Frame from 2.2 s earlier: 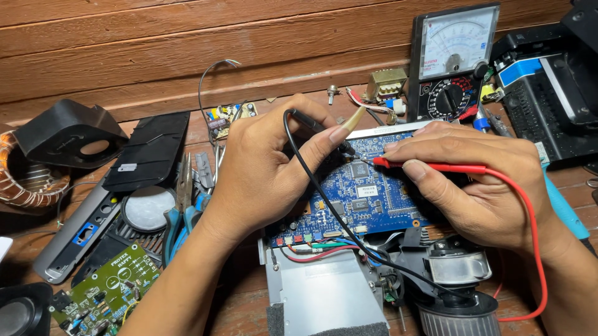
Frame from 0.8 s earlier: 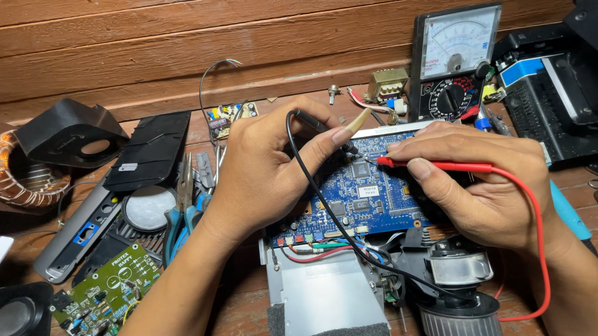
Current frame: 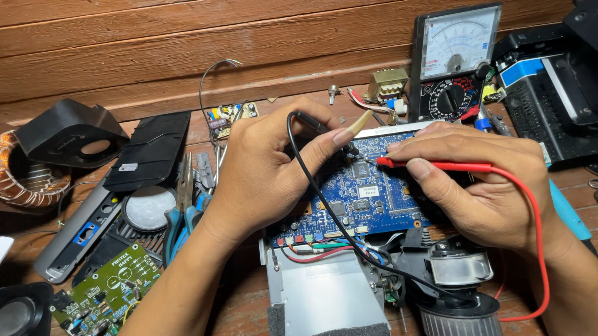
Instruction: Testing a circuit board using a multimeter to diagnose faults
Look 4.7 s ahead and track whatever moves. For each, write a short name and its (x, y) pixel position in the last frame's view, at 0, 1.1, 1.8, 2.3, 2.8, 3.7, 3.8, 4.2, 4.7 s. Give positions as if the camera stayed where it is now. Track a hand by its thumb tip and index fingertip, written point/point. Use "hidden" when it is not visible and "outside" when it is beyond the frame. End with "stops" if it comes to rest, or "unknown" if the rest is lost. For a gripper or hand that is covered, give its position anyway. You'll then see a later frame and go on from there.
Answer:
black multimeter probe: (319, 126) (318, 126) (318, 126) (317, 123) (315, 122) (317, 127) (315, 127) (362, 187) hidden
red multimeter probe: (436, 165) (440, 164) (438, 158) (438, 157) (436, 160) (538, 131) (543, 148) (547, 190) outside
left hand: (346, 135)/(338, 131) (345, 133)/(338, 132) (346, 132)/(346, 123) (344, 128)/(345, 118) (341, 128)/(341, 123) (344, 132)/(346, 129) (342, 131)/(341, 128) (407, 191)/(389, 173) (553, 215)/(523, 236)
right hand: (411, 164)/(394, 157) (415, 161)/(395, 156) (414, 153)/(398, 144) (412, 154)/(397, 143) (412, 161)/(394, 148) (514, 137)/(493, 111) (516, 153)/(497, 131) (539, 201)/(513, 176) outside/(539, 202)

